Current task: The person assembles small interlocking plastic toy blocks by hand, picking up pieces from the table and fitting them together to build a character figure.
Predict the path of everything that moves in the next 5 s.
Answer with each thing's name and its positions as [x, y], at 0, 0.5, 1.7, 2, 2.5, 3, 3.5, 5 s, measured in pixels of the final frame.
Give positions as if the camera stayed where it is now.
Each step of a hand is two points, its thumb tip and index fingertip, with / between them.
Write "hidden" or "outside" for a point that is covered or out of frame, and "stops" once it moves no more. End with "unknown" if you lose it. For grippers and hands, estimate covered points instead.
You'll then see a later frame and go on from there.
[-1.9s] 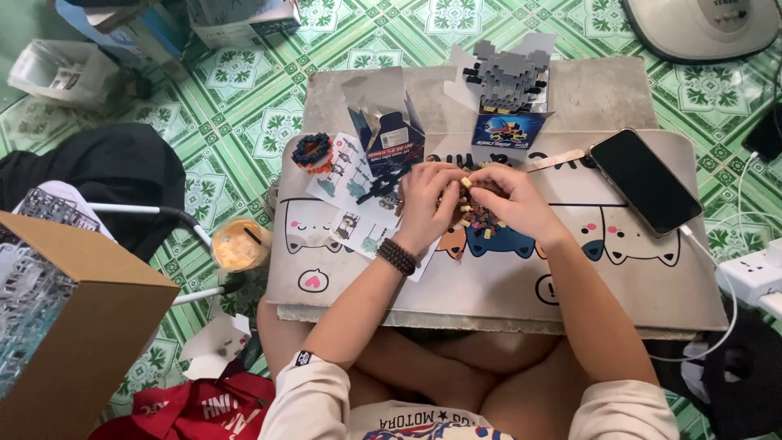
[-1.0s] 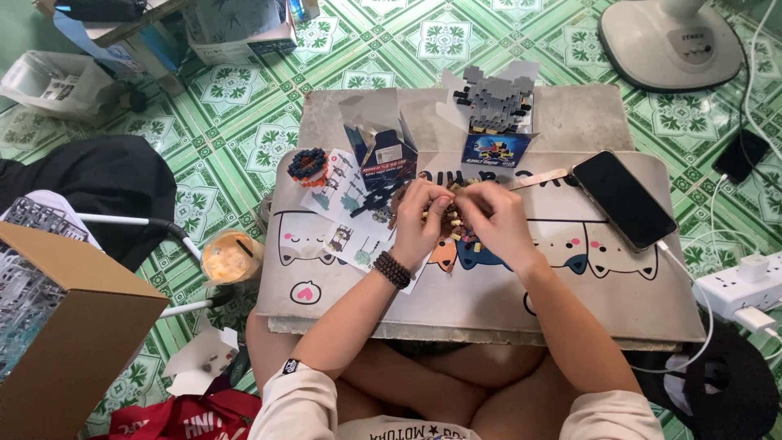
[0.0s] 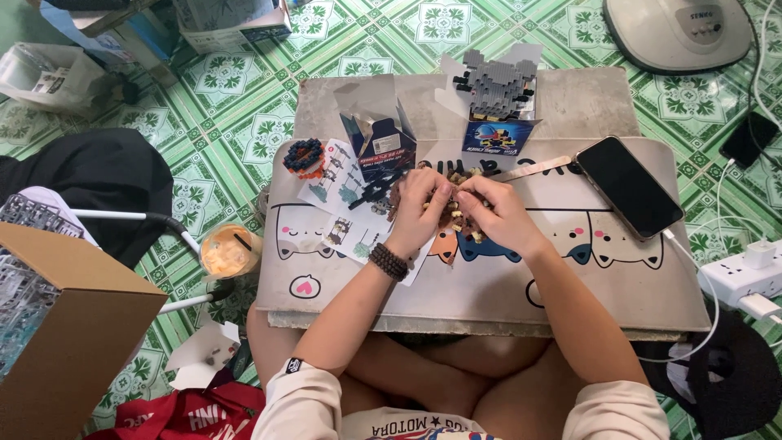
left hand: [447, 183]/[450, 198] [450, 184]/[445, 197] [449, 181]/[450, 185] [437, 181]/[445, 194] [437, 176]/[438, 194] [446, 182]/[447, 194] [439, 178]/[437, 185] [446, 182]/[446, 188]
right hand: [458, 193]/[456, 204] [474, 177]/[462, 180] [467, 189]/[452, 184] [461, 187]/[451, 191] [457, 191]/[449, 196] [456, 192]/[449, 199] [452, 188]/[445, 184] [449, 197]/[454, 185]

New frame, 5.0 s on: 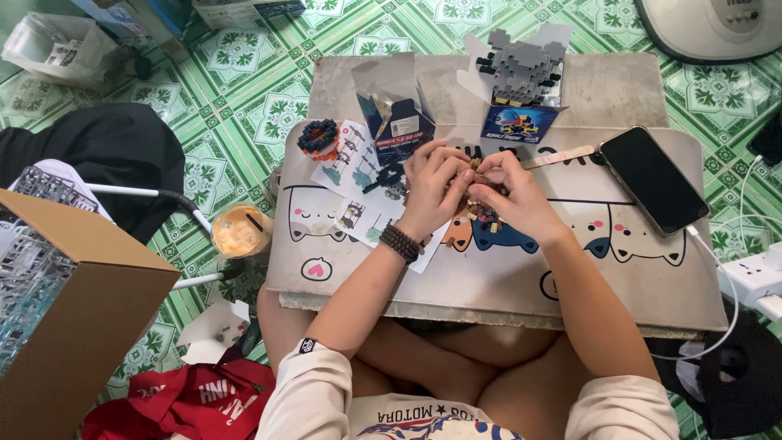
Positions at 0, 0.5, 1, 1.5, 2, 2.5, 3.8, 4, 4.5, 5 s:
right hand: [471, 186]/[477, 174] [478, 176]/[472, 182] [475, 182]/[469, 192] [487, 156]/[481, 161] [479, 164]/[475, 163] [477, 166]/[474, 170] [481, 176]/[474, 181] [480, 175]/[469, 179] [487, 177]/[485, 168] [480, 182]/[475, 179]

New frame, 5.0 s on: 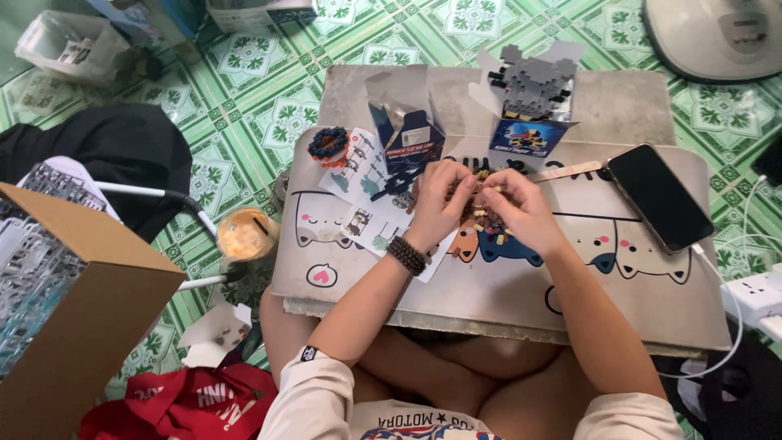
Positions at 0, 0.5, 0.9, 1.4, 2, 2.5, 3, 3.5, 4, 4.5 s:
right hand: [485, 191]/[481, 188] [484, 189]/[478, 185] [485, 185]/[478, 182] [482, 179]/[478, 178] [496, 182]/[503, 165] [490, 187]/[485, 189] [491, 180]/[486, 181] [489, 185]/[489, 180] [493, 184]/[488, 186] [495, 180]/[491, 179]

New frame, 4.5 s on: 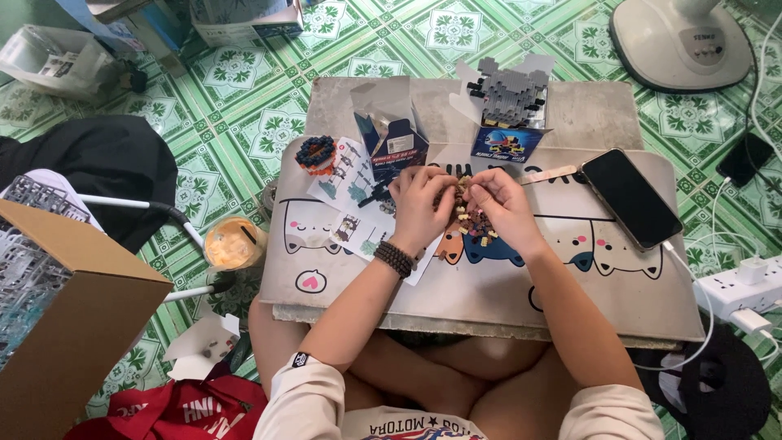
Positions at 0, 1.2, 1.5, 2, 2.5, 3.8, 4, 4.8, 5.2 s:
brown and yellow block figure: hidden hidden hidden [428, 184] [428, 184] [419, 172] [419, 174] [451, 184] [453, 194]
pale yellow block strip: hidden hidden hidden hidden hidden [415, 166] [417, 168] [454, 189] [454, 196]
left hand: [454, 185]/[456, 186] [443, 180]/[441, 183] [432, 184]/[442, 178] [418, 173]/[434, 172] [396, 185]/[407, 180] [402, 172]/[397, 163] [400, 173]/[399, 164] [443, 200]/[431, 176] [452, 208]/[439, 166]
right hand: [474, 186]/[470, 185] [470, 180]/[463, 180] [466, 186]/[461, 184] [461, 196]/[454, 191] [458, 194]/[455, 194] [413, 240]/[412, 227] [429, 225]/[427, 220] [458, 198]/[481, 155] [456, 203]/[466, 170]

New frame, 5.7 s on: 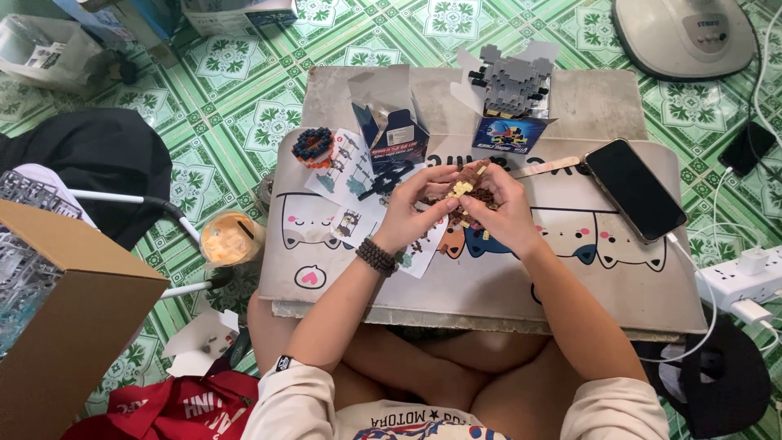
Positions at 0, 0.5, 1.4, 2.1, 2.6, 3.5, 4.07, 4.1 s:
brown and yellow block figure: [461, 185] [461, 194] [453, 203] [453, 208] [454, 209] [470, 191] stops
pale yellow block strip: [461, 189] [462, 196] [459, 206] [456, 211] [458, 211] [404, 180] hidden hidden
left hand: [459, 201]/[455, 164] [468, 220]/[467, 171] [476, 224]/[456, 188] [478, 231]/[443, 198] [475, 230]/[450, 196] [428, 169]/[414, 174] [419, 185]/[421, 181] [417, 184]/[419, 181]
right hand: [461, 198]/[466, 166] [469, 188]/[461, 166] [457, 195]/[446, 180] [455, 197]/[445, 191] [457, 195]/[445, 188] [484, 167]/[461, 162] [459, 193]/[453, 178] [458, 195]/[453, 180]

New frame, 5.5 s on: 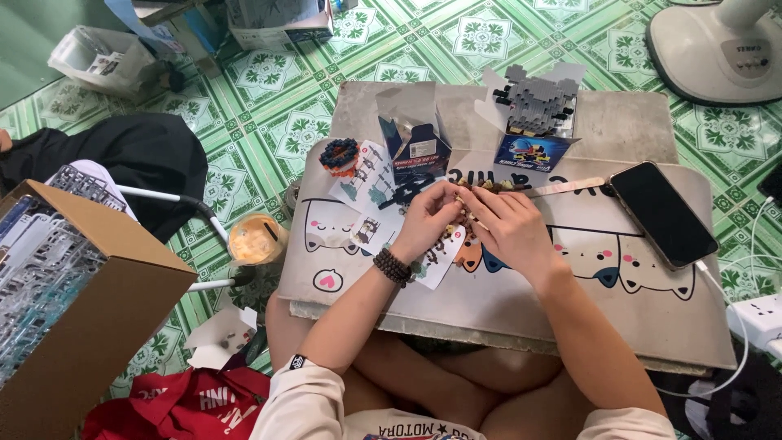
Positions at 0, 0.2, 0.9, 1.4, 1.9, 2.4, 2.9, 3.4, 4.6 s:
brown and yellow block figure: [472, 215] [471, 215] [493, 209] [483, 213] [474, 221] [487, 212] [482, 221] [485, 219] [481, 215]
right hand: [473, 213]/[460, 190] [468, 216]/[459, 191] [489, 203]/[482, 183] [480, 206]/[471, 191] [469, 218]/[463, 222] [483, 208]/[476, 199] [473, 215]/[469, 216] [481, 203]/[471, 202] [472, 221]/[467, 215]

